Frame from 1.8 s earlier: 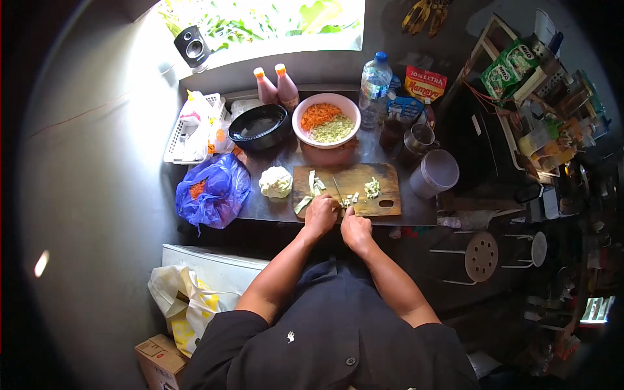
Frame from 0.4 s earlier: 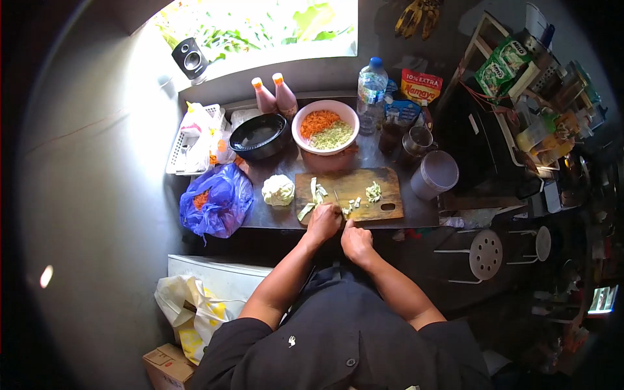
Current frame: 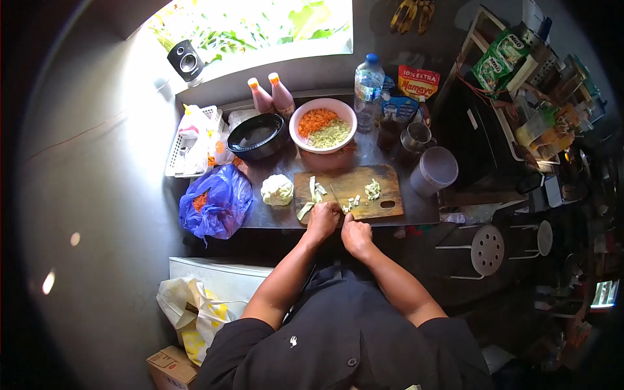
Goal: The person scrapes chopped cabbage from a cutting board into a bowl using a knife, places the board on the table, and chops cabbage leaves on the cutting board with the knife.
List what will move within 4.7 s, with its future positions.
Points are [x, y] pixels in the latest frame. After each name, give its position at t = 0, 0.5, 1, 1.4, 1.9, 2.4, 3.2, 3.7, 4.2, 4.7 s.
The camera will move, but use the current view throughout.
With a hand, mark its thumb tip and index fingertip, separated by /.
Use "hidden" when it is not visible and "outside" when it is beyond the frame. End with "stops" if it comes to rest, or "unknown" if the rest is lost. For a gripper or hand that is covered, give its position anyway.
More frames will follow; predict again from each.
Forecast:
kitchen knife: [337, 200] [337, 201] [336, 201] [336, 203] [335, 201] [335, 205] [333, 204] [342, 204] [358, 199] [348, 200]
right hand: [348, 225]/[351, 220] [347, 226]/[350, 223] [346, 224]/[349, 220] [345, 228]/[348, 223] [346, 225]/[349, 221] [344, 229]/[348, 225] [342, 228]/[346, 221] [355, 230]/[358, 222] [367, 225]/[372, 212] [355, 230]/[359, 219]

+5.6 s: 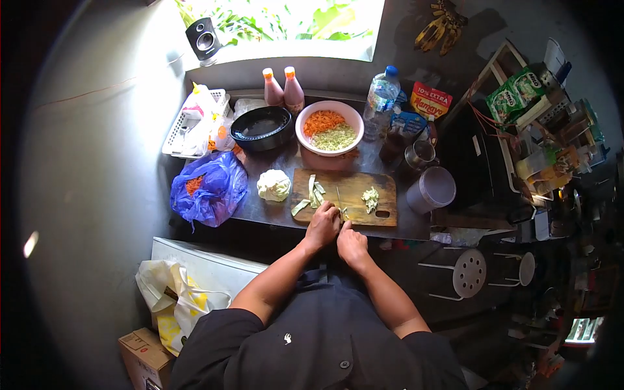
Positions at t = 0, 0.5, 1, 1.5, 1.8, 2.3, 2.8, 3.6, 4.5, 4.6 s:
kitchen knife: [340, 205] [341, 206] [338, 205] [339, 207] [337, 206] [334, 206] [335, 207] [365, 203] [344, 206] [342, 204]
right hand: [344, 236]/[349, 227] [346, 235]/[351, 223] [344, 239]/[349, 228] [343, 237]/[348, 226] [342, 232]/[347, 226] [341, 238]/[346, 229] [341, 237]/[345, 227] [371, 233]/[376, 220] [346, 238]/[352, 226] [346, 238]/[353, 224]

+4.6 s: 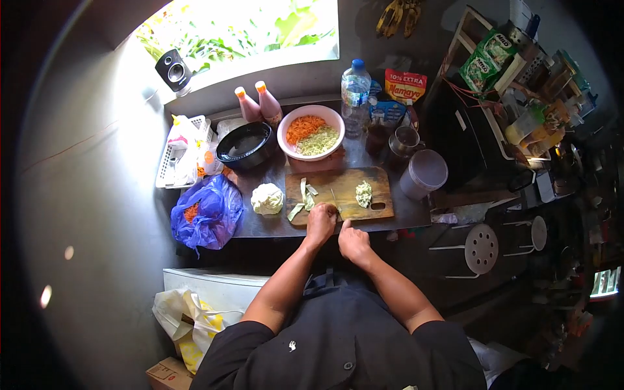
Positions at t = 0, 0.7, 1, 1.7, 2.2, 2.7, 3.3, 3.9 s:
kitchen knife: [336, 205] [332, 214] [357, 202] [340, 206] [339, 205] [336, 206] stops
bunch of cabbage strips: [311, 194] [311, 194] [313, 207] [331, 208] stops
left hand: [335, 211]/[335, 209] [326, 224]/[328, 214] [316, 213]/[314, 204] [334, 210]/[335, 204] [334, 213]/[336, 207] [332, 214]/[335, 207] [332, 211]/[333, 209] [330, 212]/[330, 211]
right hand: [346, 238]/[351, 223] [349, 243]/[352, 225] [371, 228]/[372, 214] [351, 234]/[355, 223] [349, 232]/[351, 224] [346, 235]/[350, 223] stops

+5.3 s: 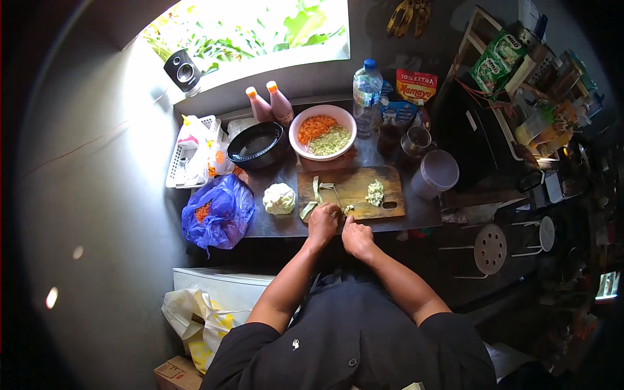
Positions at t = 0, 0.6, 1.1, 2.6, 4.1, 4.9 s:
kitchen knife: [339, 203] [350, 208] [354, 198] [348, 204] [341, 201] [340, 207]
right hand: [350, 232]/[353, 223] [369, 234]/[370, 218] [363, 226]/[368, 213] [358, 233]/[361, 221] [351, 226]/[354, 221] [349, 235]/[352, 226]

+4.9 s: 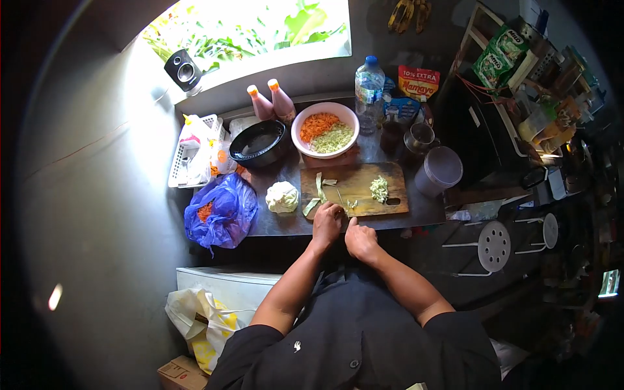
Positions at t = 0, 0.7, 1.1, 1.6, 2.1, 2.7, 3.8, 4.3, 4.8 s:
kitchen knife: [343, 205] [341, 202] [374, 193] [353, 205] [351, 199] [349, 199] [349, 205] [346, 201] [344, 202]
right hand: [352, 233]/[355, 223] [355, 234]/[358, 225] [389, 220]/[391, 204] [360, 235]/[365, 223] [361, 230]/[365, 216] [361, 230]/[364, 215] [357, 235]/[361, 221] [355, 227]/[359, 218] [352, 232]/[356, 222]

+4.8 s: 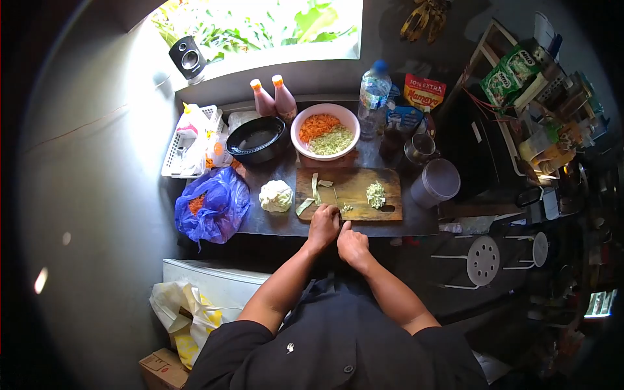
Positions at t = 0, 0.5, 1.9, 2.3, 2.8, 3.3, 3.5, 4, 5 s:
kitchen knife: [338, 206] [335, 214] [372, 212] [367, 207] [363, 218] [368, 209] [369, 207] [366, 207] [349, 206]
short cabbage leaf piece: [326, 183] [326, 183] [340, 207] [339, 207] [333, 215] [333, 215] [333, 215] [340, 214] [346, 212]
left hand: [337, 212]/[337, 208] [318, 210]/[319, 204] [334, 208]/[334, 204] [334, 210]/[334, 204] [326, 222]/[328, 212] [327, 221]/[327, 211] [328, 221]/[329, 212] [341, 217]/[337, 212] [340, 218]/[344, 207]
right hand: [344, 237]/[349, 227] [351, 240]/[352, 227] [387, 222]/[401, 222] [384, 215]/[394, 213] [380, 227]/[392, 227] [384, 220]/[396, 220] [384, 218]/[396, 219] [375, 222]/[386, 226] [356, 232]/[361, 227]

